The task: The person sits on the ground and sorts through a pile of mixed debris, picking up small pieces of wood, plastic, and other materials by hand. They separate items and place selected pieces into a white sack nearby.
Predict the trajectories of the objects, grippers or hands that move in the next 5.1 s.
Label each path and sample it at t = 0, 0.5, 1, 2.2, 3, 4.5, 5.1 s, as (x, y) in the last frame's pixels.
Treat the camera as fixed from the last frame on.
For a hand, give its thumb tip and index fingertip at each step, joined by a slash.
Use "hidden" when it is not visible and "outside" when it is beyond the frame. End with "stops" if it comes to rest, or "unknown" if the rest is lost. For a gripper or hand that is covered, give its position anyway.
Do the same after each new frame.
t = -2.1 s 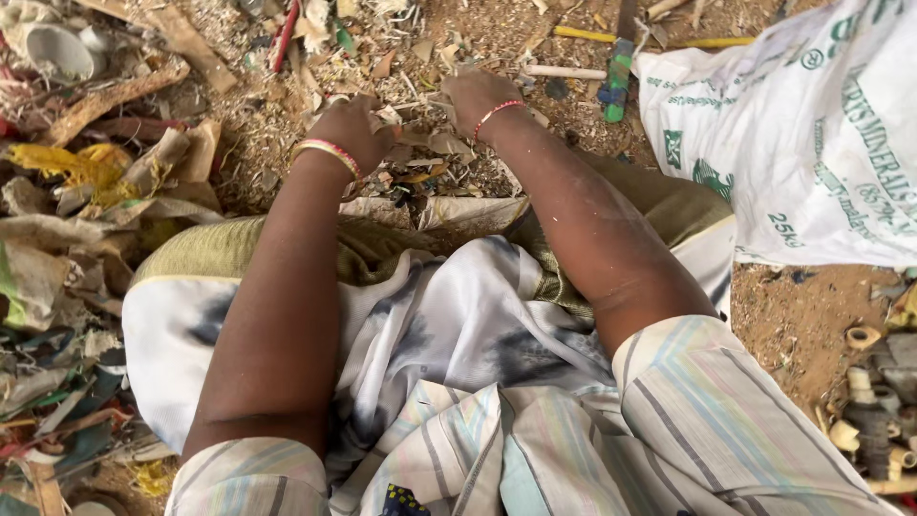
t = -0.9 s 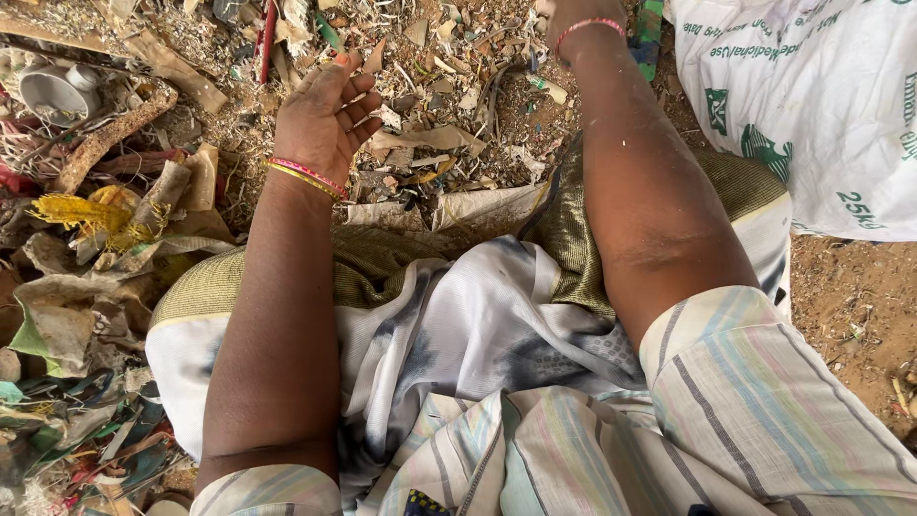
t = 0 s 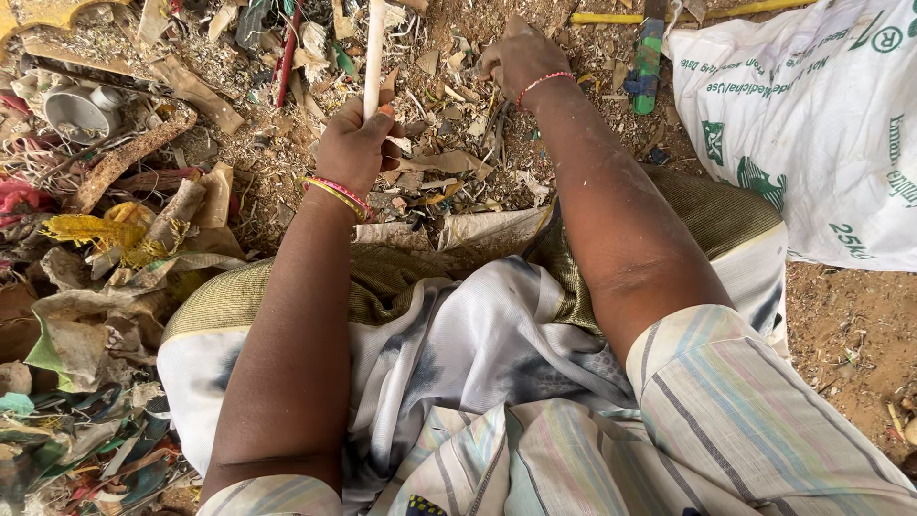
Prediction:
white plastic tube: (374, 60) (371, 53) (336, 20) (269, 7) (372, 52) (365, 40) (152, 30)
small translucent plastic spoon: hidden (447, 41) hidden (390, 54) hidden hidden (280, 60)
left hand: (387, 106)/(396, 96) (410, 101)/(408, 91) (373, 78)/(370, 70) (339, 70)/(348, 47) (393, 103)/(390, 97) (394, 92)/(377, 92) (241, 59)/(250, 70)
right hand: (493, 72)/(483, 78) (455, 8)/(458, 1) (423, 87)/(431, 89) (424, 89)/(410, 89) (433, 78)/(429, 71) (404, 100)/(412, 98) (407, 92)/(412, 89)

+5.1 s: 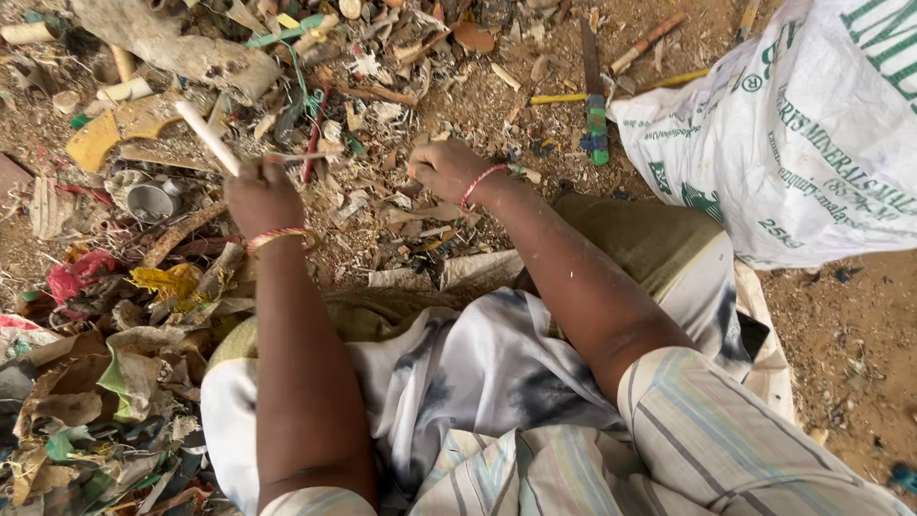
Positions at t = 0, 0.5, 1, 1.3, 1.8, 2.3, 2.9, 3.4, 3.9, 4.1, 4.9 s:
white plastic tube: (209, 139) (321, 141) (317, 132) (349, 128) (354, 101) (369, 98) (348, 111) (351, 126) (339, 132) (345, 125) (350, 131)
small translucent plastic spoon: (304, 156) (380, 167) (431, 145) (441, 98) (431, 131) (436, 133) (473, 55) hidden hidden hidden hidden
left hand: (274, 157)/(280, 166) (361, 174)/(361, 188) (345, 171)/(350, 187) (382, 144)/(376, 152) (400, 116)/(389, 131) (403, 131)/(396, 139) (390, 129)/(383, 139) (396, 145)/(391, 154) (378, 143)/(375, 155) (389, 138)/(379, 150) (358, 169)/(335, 134)
right hand: (406, 170)/(411, 168) (405, 164)/(412, 171) (449, 111)/(454, 136) (479, 92)/(469, 114) (445, 137)/(448, 152) (456, 132)/(466, 138) (515, 58)/(511, 74) (519, 221)/(528, 222) outside (428, 98)/(435, 90) (506, 174)/(503, 155)

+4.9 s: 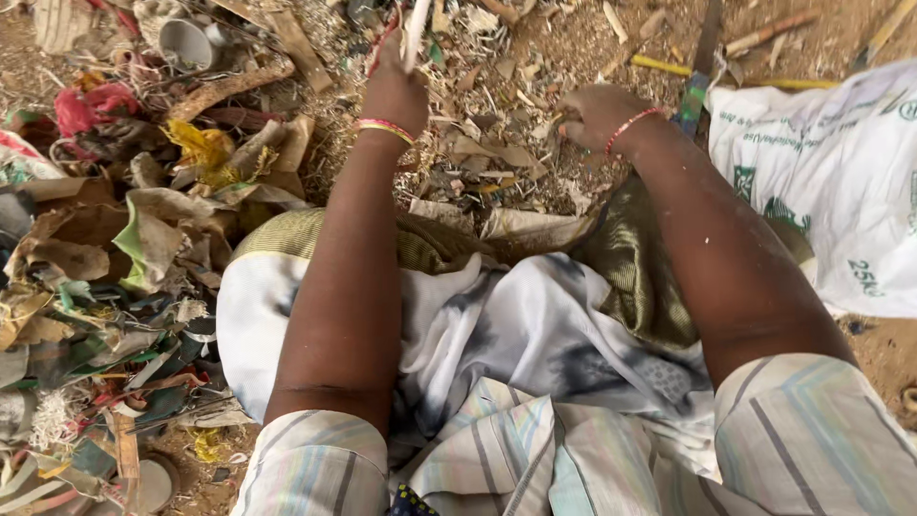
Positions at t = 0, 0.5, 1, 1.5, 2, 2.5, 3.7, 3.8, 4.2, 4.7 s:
white plastic tube: (417, 32) (425, 42) (474, 56) (418, 37) (501, 93) (400, 1) (429, 23) (426, 35) (413, 59) (403, 55)
long tan strip of scrap: (499, 153) (548, 152) (591, 151) (565, 153) (481, 45) (97, 215) stops
long red plastic piece: (385, 44) (385, 44) (385, 44) (385, 44) (385, 44) hidden (535, 104) (518, 133) hidden hidden
left hand: (414, 80)/(399, 31) (423, 83)/(424, 56) (454, 95)/(453, 77) (423, 70)/(424, 66) (497, 129)/(482, 118) (417, 57)/(391, 46) (408, 77)/(400, 72) (406, 87)/(397, 79) (393, 99)/(384, 90) (386, 93)/(381, 82)
right hand: (565, 133)/(567, 111) (477, 207)/(442, 182) (558, 107)/(549, 83) (543, 99)/(541, 66) outside outside (576, 122)/(550, 88) (568, 135)/(544, 95) (524, 111)/(500, 99) (468, 180)/(467, 178)

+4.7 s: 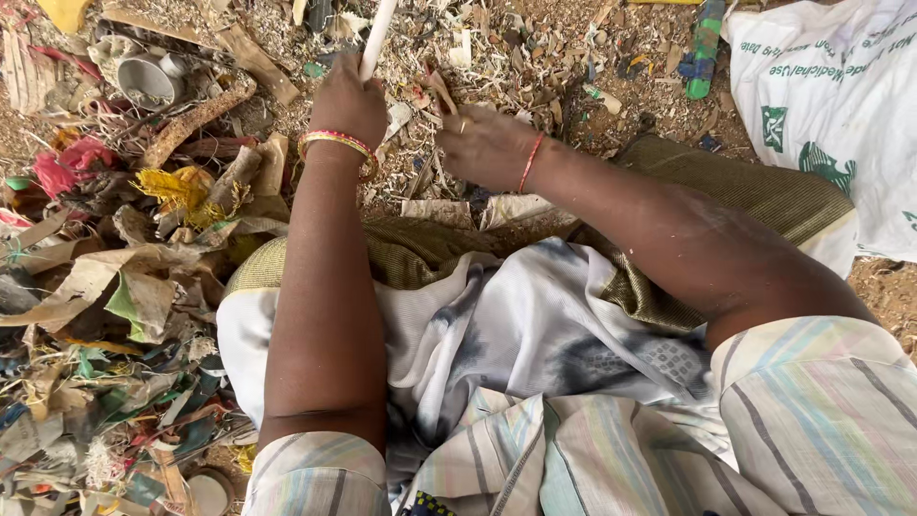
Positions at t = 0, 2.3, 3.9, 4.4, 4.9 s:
left hand: (367, 83)/(360, 71) (407, 93)/(403, 93) (396, 106)/(392, 108) unknown
right hand: (468, 161)/(466, 158) (506, 168)/(451, 118) (497, 201)/(453, 200) (598, 85)/(593, 71) (604, 111)/(608, 87)

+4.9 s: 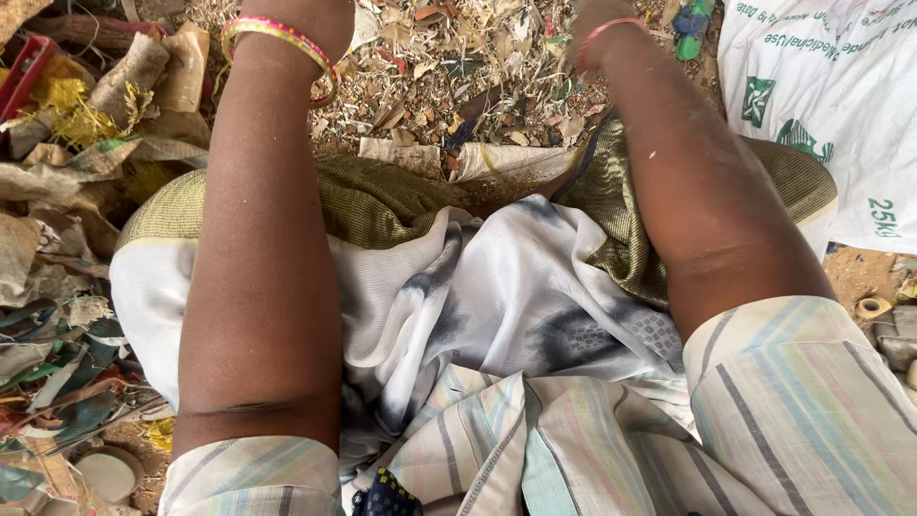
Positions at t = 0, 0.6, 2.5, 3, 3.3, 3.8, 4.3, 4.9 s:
crumpled off-white scrap: hidden hidden outside (419, 43) stops
left hand: (337, 3)/(331, 10) outside outside unknown
right hand: (576, 63)/(583, 36) (608, 21)/(611, 14) (564, 2)/outside (562, 124)/(550, 112) (564, 107)/(517, 109) (512, 113)/(484, 105) (480, 88)/(457, 67) outside

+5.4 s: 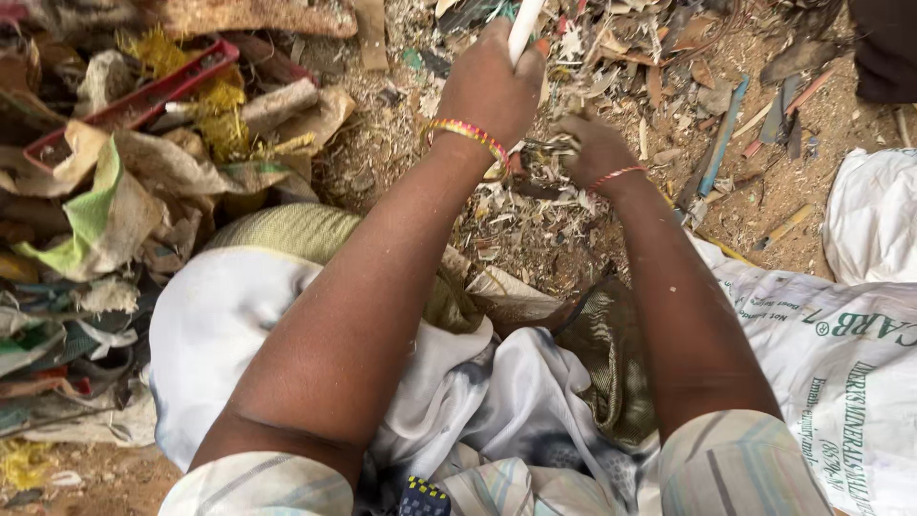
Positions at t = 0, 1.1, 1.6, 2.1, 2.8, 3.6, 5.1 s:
white plastic tube: (524, 27) (502, 68) hidden hidden (524, 54) (479, 109) (480, 120)
flat beige plastic fragment: hidden hidden hidden hidden (645, 178) (571, 145) (593, 158)
left hand: (538, 47)/(518, 46) (521, 70)/(507, 73) (513, 71)/(502, 79) (533, 59)/(518, 71) (522, 87)/(510, 64) (480, 149)/(474, 137) (498, 156)/(497, 151)
right hand: (564, 158)/(551, 133) (566, 96)/(568, 84) (505, 170)/(514, 161) unknown

